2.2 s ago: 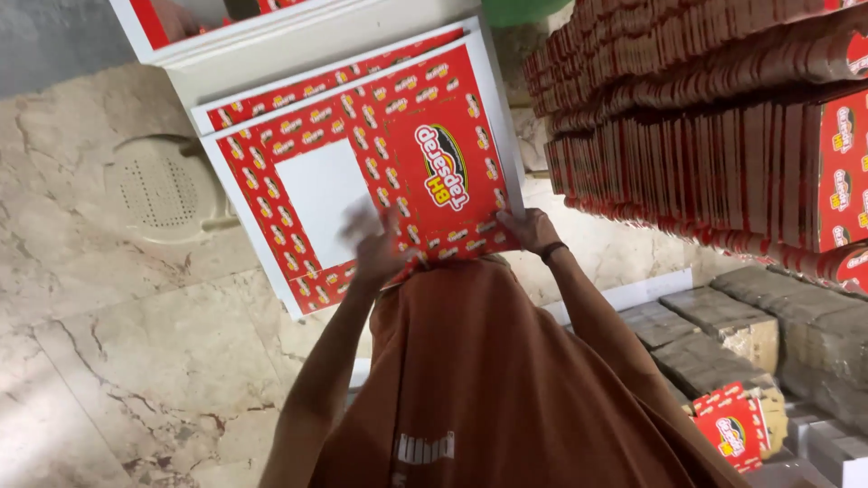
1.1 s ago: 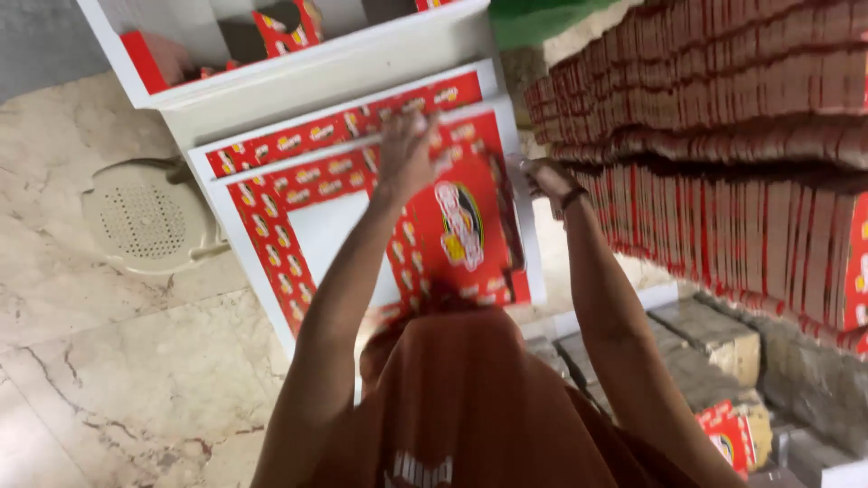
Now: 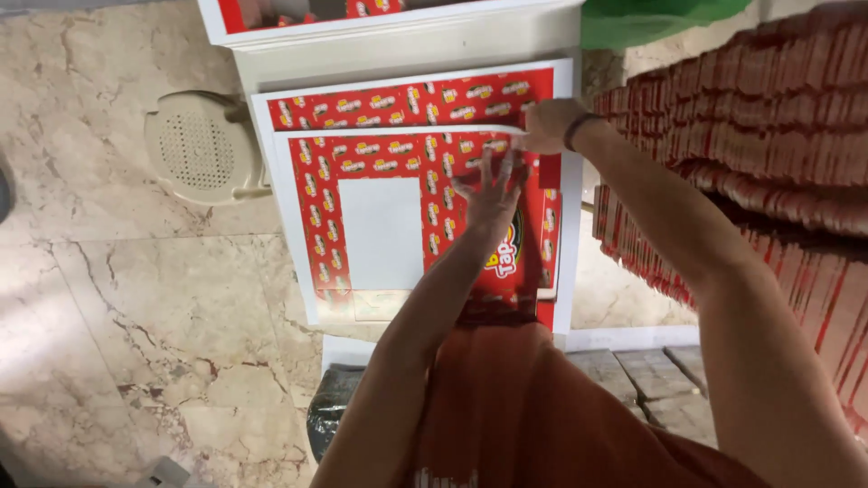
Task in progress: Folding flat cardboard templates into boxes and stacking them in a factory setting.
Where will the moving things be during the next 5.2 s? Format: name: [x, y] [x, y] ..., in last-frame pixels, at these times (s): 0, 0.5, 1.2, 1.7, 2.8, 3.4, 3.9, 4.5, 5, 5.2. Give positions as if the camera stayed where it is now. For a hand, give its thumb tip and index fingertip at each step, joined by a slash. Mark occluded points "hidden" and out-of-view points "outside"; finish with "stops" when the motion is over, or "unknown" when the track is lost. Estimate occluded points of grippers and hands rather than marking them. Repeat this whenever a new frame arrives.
red printed cardboard box template: [423, 220] [424, 230] [432, 236] [442, 236] [452, 240] [432, 257] [430, 250] [443, 248] [438, 262] [422, 269]
left hand: [500, 210]/[528, 182] [493, 218]/[534, 173] [439, 301]/[487, 275] [457, 289]/[501, 268] [361, 317]/[396, 270] [356, 302]/[396, 269] [348, 273]/[399, 239] [368, 261]/[403, 227] [336, 229]/[332, 197] [321, 298]/[314, 287]
right hand: [507, 155]/[544, 155] [570, 145]/[587, 137] [457, 308]/[451, 311] [471, 313]/[456, 323] [403, 330]/[408, 317] [339, 340]/[339, 319] [336, 330]/[330, 329] [336, 331]/[339, 328] [390, 353]/[395, 353] [423, 374]/[427, 375]

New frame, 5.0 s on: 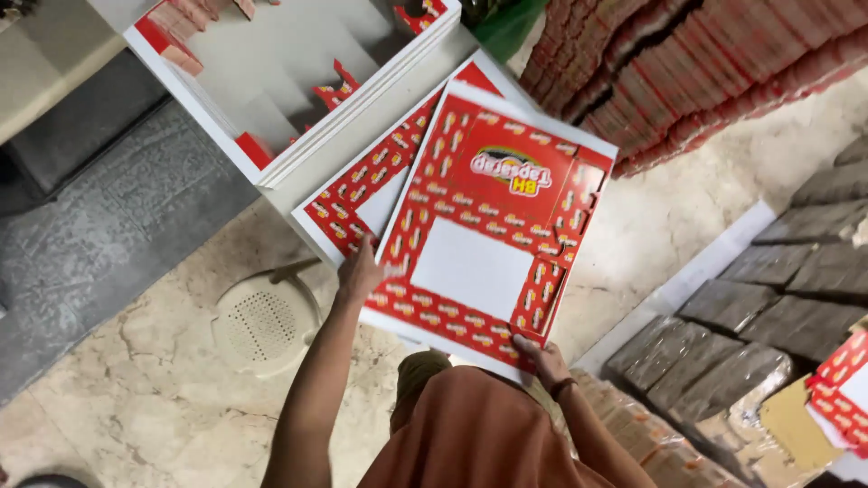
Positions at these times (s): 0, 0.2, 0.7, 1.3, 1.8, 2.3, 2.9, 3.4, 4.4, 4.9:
red printed cardboard box template: [488, 228] [479, 243] [440, 255] [427, 219] [419, 208] [411, 211] [413, 203] [448, 220] stops
left hand: [395, 263]/[377, 242] [419, 325]/[407, 325] [542, 328]/[545, 337] [541, 236]/[522, 210] [540, 203]/[514, 152] [511, 219]/[529, 179] [517, 206]/[531, 183] [494, 267]/[494, 223] [502, 251]/[490, 192] [491, 239]/[490, 192]
right hand: [507, 329]/[511, 334] [548, 331]/[554, 337] [615, 222]/[588, 221] [548, 205]/[566, 213] [537, 200]/[565, 205] [538, 198]/[546, 212] [545, 202]/[547, 227] [595, 203]/[583, 225] [502, 270]/[506, 283] [504, 279]/[501, 295]

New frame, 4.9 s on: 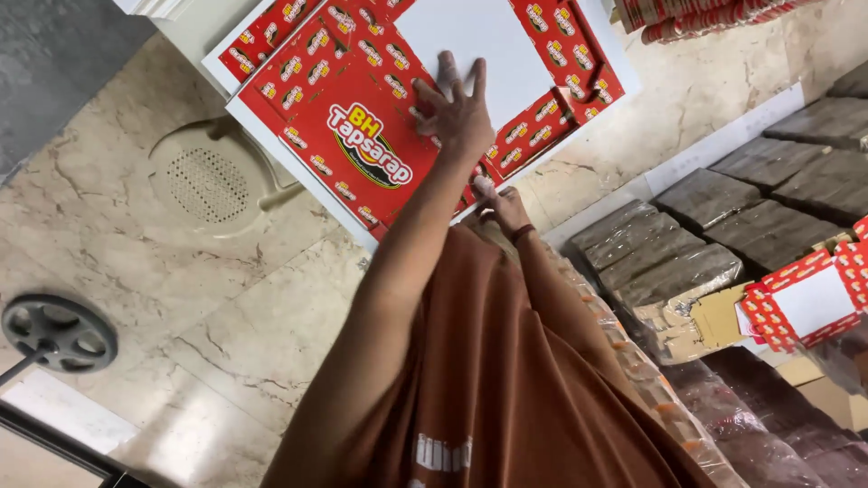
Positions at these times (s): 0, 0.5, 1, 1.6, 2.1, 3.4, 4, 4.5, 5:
red printed cardboard box template: [420, 95] [422, 87] [415, 81] [424, 86] [432, 86] [416, 77] stops
white and red cardboard offcut frame: hidden hidden hidden [439, 76] [434, 87] outside outside outside outside
left hand: [469, 132]/[477, 63] [328, 195]/[282, 187] [361, 204]/[337, 211] [331, 213]/[309, 216] [341, 224]/[317, 226] outside outside outside outside
right hand: [478, 183]/[472, 199] [601, 152]/[619, 151] [580, 29]/[608, 17] [594, 25]/outside [601, 36]/[625, 9] outside outside outside outside

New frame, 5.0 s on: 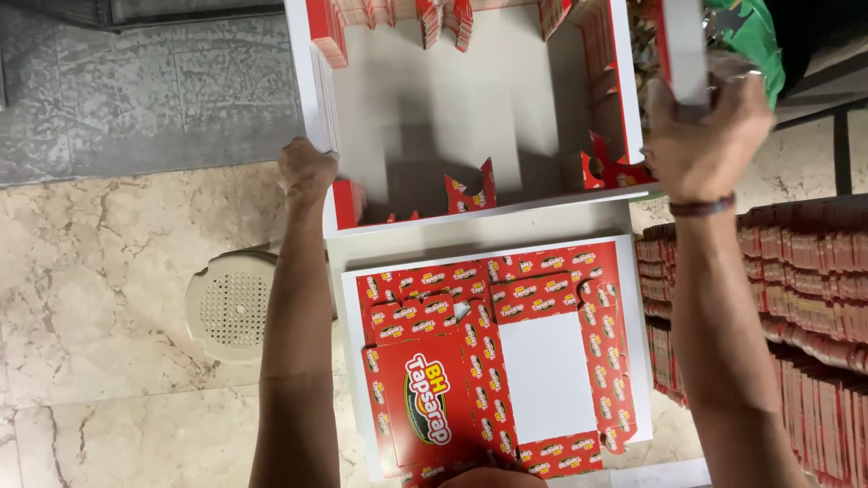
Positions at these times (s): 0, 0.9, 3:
red printed cardboard box template: [495, 382] [495, 382] outside
white and red cardboard offcut frame: [475, 92] [468, 94] [842, 487]
left hand: [335, 155]/[312, 156] [335, 148]/[302, 130] outside
right hand: [669, 77]/[707, 62] [621, 130]/[647, 126] outside

